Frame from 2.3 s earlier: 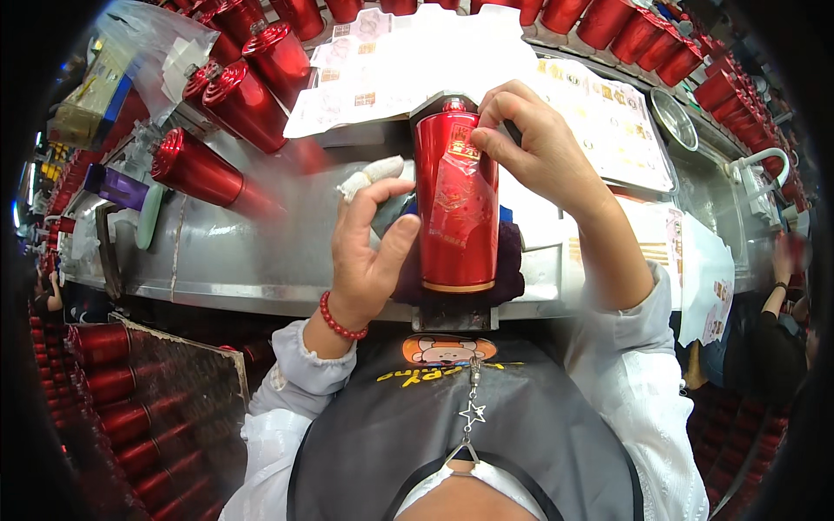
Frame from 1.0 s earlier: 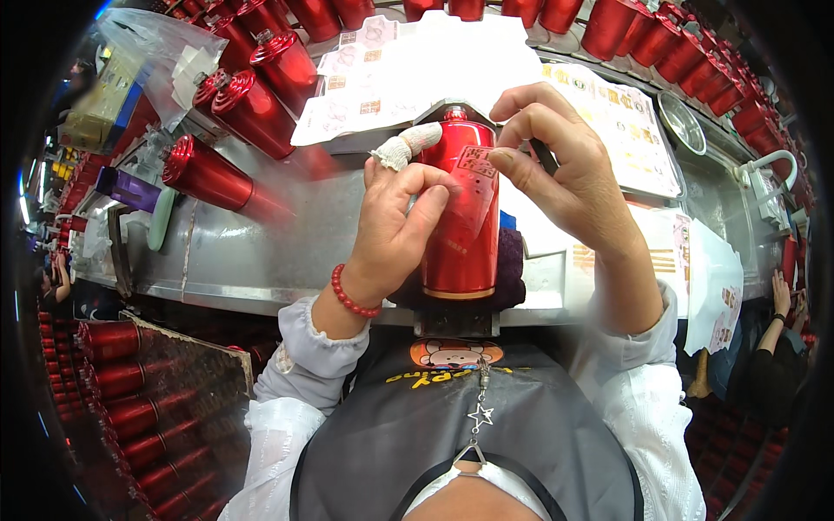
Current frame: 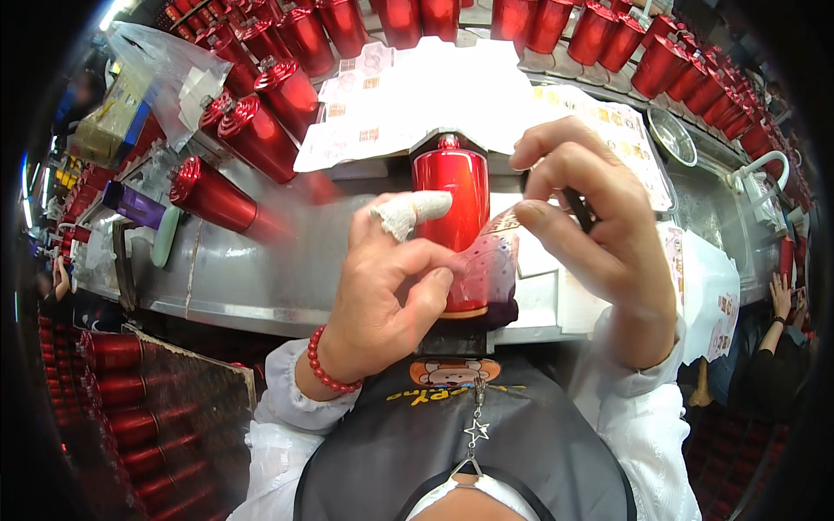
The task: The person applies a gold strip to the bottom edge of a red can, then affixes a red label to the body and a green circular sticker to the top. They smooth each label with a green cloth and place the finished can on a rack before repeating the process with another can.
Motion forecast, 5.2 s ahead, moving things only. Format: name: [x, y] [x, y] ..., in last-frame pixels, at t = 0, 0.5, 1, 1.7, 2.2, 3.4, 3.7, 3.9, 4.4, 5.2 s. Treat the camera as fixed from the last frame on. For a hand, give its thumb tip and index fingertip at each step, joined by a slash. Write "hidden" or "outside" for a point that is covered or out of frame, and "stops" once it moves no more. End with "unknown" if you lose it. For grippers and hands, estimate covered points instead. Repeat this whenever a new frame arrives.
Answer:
clear decal with square gold seal: [485, 258] [452, 237] stops
left hand: [438, 275]/[450, 266] [411, 253]/[407, 239] [449, 269]/[442, 213] [447, 265]/[444, 205] [437, 266]/[437, 205] [424, 264]/[424, 198] [436, 274]/[437, 206] [438, 274]/[436, 208] [440, 281]/[432, 208] [425, 261]/[412, 194]
right hand: [515, 212]/[538, 203] [482, 192]/[480, 166] [467, 260]/[463, 203] [471, 260]/[468, 202] [478, 288]/[483, 222] [479, 294]/[482, 233] [478, 286]/[477, 225] stops

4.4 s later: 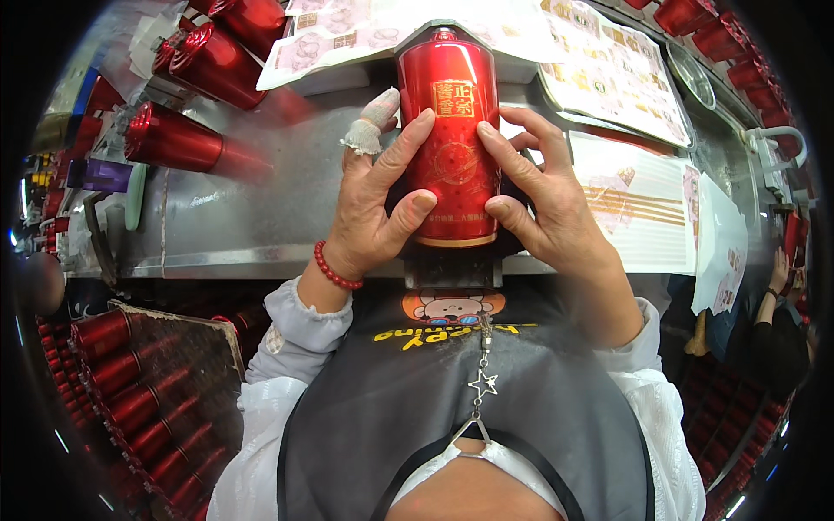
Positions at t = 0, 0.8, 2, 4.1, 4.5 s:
left hand: [438, 201]/[425, 111] [418, 176]/[398, 98] unknown
right hand: [485, 201]/[477, 129] [483, 205]/[477, 133] [480, 210]/[490, 110] [502, 107]/[504, 93] [499, 108]/[499, 103]

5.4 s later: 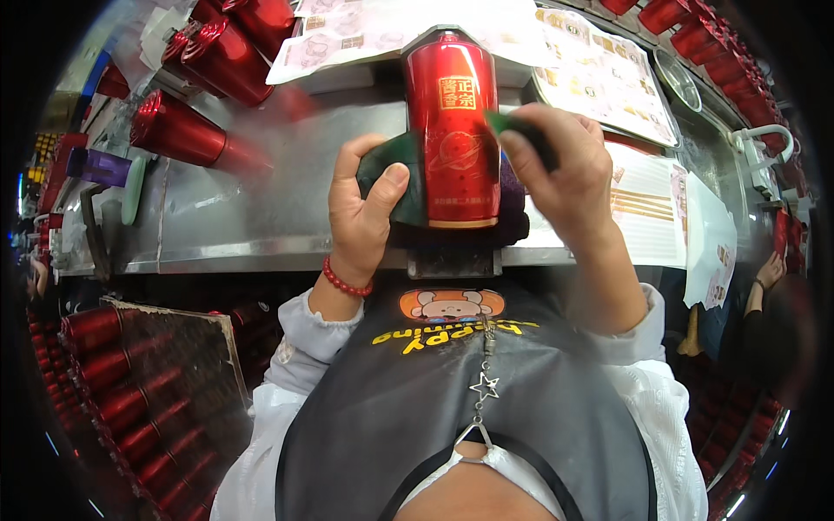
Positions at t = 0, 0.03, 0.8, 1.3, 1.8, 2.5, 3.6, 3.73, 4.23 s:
red metallic bottle: [453, 133] [453, 133] [453, 133] [452, 133] [460, 132] [432, 131] [678, 207] [678, 207] hidden
clear decal with square gold seal: [459, 141] [459, 141] [459, 141] [456, 142] [484, 146] [446, 144] hidden hidden hidden
decal with gold characters and green emblem: hidden hidden hidden hidden [722, 259] [722, 259] [728, 249] [727, 252] [751, 233]
green rubber squeegee: [519, 134] [508, 155] [436, 123] [527, 140] hidden hidden hidden hidden hidden
dark green rubber squeegee: [395, 177] [393, 178] [337, 185] [329, 191] stops
white decal backing sheet: [709, 241] [709, 241] [709, 241] [709, 241] [709, 241] [689, 241] [758, 352] [754, 354] [683, 313]
left hand: [401, 170]/[392, 146] [400, 171]/[390, 148] [340, 172]/[334, 158] [453, 232]/[415, 147] [442, 222]/[397, 124] [409, 214]/[348, 124] [779, 289]/[785, 283] [775, 296]/[778, 289] [810, 260]/[802, 253]
right hand: [502, 143]/[511, 132] [491, 155]/[498, 142] [439, 144]/[441, 130] [524, 121]/[528, 106] [625, 97]/[613, 79] [726, 284]/[727, 288] [782, 342]/[782, 323] [773, 350]/[774, 331] [707, 372]/[706, 363]

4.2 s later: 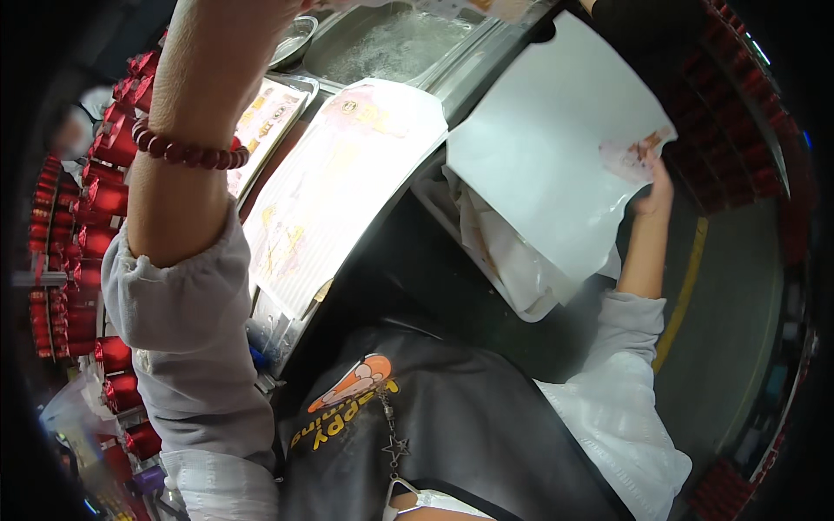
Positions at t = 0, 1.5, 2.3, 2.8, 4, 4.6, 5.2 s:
red metallic bottle: hidden hidden [204, 341] [196, 336] [187, 350] stops
decal with gold characters and green emblem: [482, 5] [420, 52] [401, 24] [243, 222] [237, 315] stops
left hand: outside [154, 145]/[170, 133] [251, 387]/[196, 372] [241, 375]/[182, 366] [201, 376]/[168, 348] [199, 369]/[167, 340] [194, 371]/[163, 339]
right hand: [650, 153]/[640, 145] [392, 46]/[403, 43] [336, 27]/[339, 22] [149, 284]/[144, 288] [197, 354]/[162, 349] [195, 357]/[163, 332] [195, 354]/[162, 322]

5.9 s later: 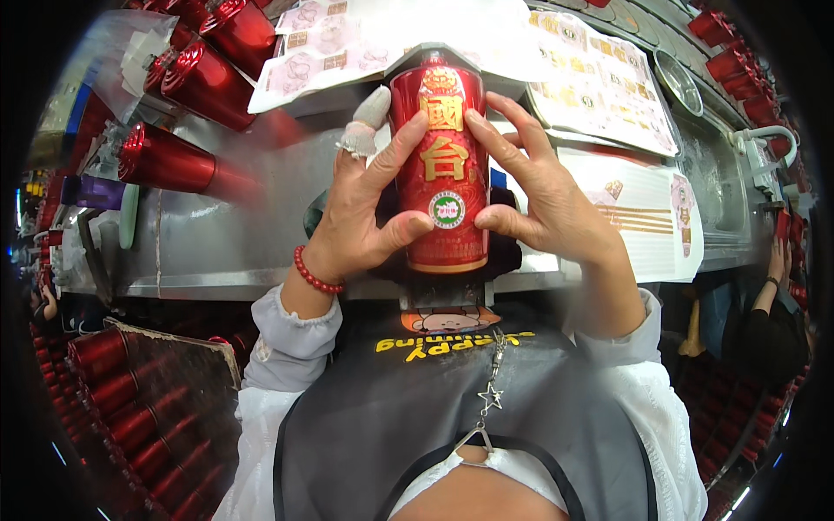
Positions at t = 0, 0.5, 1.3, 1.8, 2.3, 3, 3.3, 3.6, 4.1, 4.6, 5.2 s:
green rubber squeegee: hidden hidden hidden hidden hidden [476, 36] hidden hidden hidden [429, 58] [487, 88]
left hand: [437, 230]/[425, 120] [438, 232]/[426, 116] [409, 171]/[375, 95] [444, 164]/[455, 109] [444, 168]/[434, 111] [438, 148]/[437, 95] [436, 142]/[431, 92] [438, 143]/[429, 91] [456, 169]/[460, 105] [455, 173]/[454, 118] [410, 91]/[410, 75]
right hand: [471, 227]/[465, 119] [474, 245]/[465, 113] [474, 224]/[473, 110] [473, 202]/[472, 101] [468, 150]/[451, 78] [471, 40]/[462, 10] [506, 101]/[467, 57] [474, 142]/[457, 87] [487, 130]/[465, 79] [426, 50]/[424, 32] [497, 83]/[461, 49]

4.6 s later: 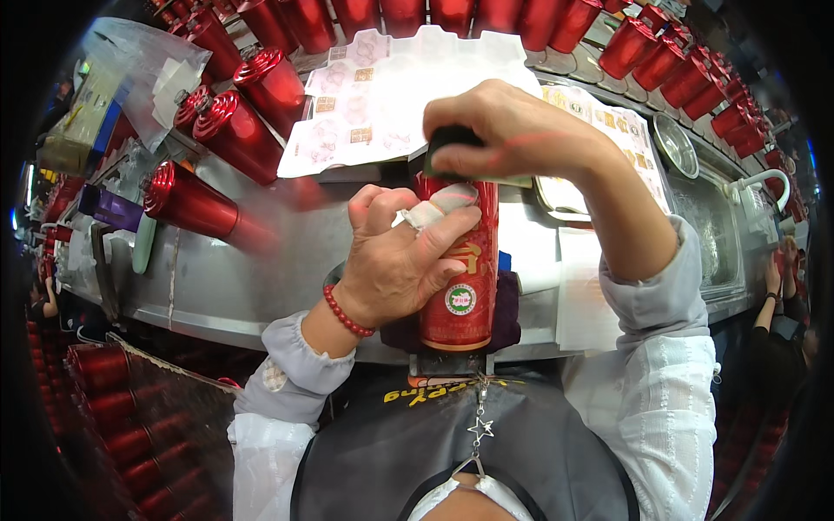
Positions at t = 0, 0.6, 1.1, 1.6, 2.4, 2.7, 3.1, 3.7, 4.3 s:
green rubber squeegee: [452, 150] [501, 182] [540, 211] [531, 206] [509, 175] [506, 174] [511, 166] [500, 166] [531, 184]
left hand: [468, 263]/[471, 211] [433, 180]/[432, 162] [440, 172]/[437, 162] [427, 162]/[438, 163] [458, 171]/[460, 167] [424, 168]/[428, 159] [442, 186]/[427, 162] [456, 249]/[462, 217] [439, 233]/[441, 192]
right hand: [450, 142]/[449, 123] [511, 177]/[482, 146] [529, 186]/[523, 167] [515, 182]/[506, 171] [484, 181]/[480, 168] [478, 177]/[484, 169] [493, 163]/[488, 154] [502, 168]/[494, 134] [527, 172]/[524, 144]

